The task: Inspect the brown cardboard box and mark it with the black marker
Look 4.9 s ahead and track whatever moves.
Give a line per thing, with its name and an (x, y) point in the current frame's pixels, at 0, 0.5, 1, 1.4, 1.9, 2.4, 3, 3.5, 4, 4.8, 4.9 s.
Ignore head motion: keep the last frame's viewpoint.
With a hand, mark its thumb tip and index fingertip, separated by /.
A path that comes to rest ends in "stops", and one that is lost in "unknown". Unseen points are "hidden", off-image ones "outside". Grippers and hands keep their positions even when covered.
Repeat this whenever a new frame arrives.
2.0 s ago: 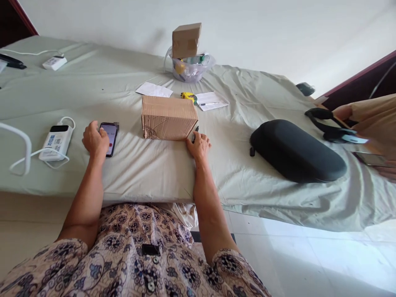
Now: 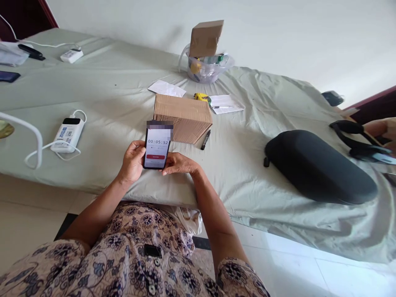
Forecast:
brown cardboard box with scribble mark: (182, 119) (182, 119) (182, 119) (182, 119) (181, 118) (184, 119) (183, 117) (180, 117) (175, 114) stops
smartphone with lit screen: (158, 146) (153, 143) (126, 137) (112, 133) stops
right hand: (162, 175)/(153, 162) (160, 173)/(153, 162) (165, 159)/(159, 152) (222, 131)/(206, 134) (223, 131)/(209, 128) (217, 131)/(213, 126) (182, 140)/(212, 122) (176, 137)/(208, 125) (191, 136)/(198, 124) (171, 145)/(173, 135) (171, 144)/(172, 136)

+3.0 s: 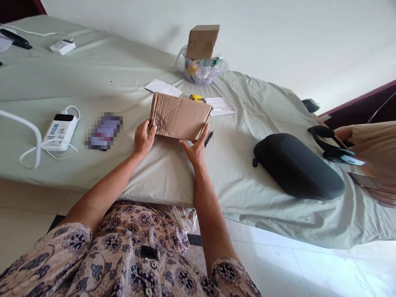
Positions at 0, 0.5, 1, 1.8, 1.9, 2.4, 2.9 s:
brown cardboard box with scribble mark: (180, 117) (177, 118) (173, 114) (173, 114) (173, 114) (176, 113) (178, 112)
left hand: (156, 126)/(152, 121) (170, 137)/(147, 121) (159, 128)/(142, 113) (169, 137)/(157, 119) (169, 137)/(159, 120) (172, 145)/(164, 125) (169, 141)/(165, 128)
right hand: (179, 140)/(207, 124) (173, 137)/(204, 126) (188, 137)/(195, 125) (169, 144)/(170, 135) (169, 144)/(169, 136) (171, 142)/(168, 140) (178, 137)/(179, 128)

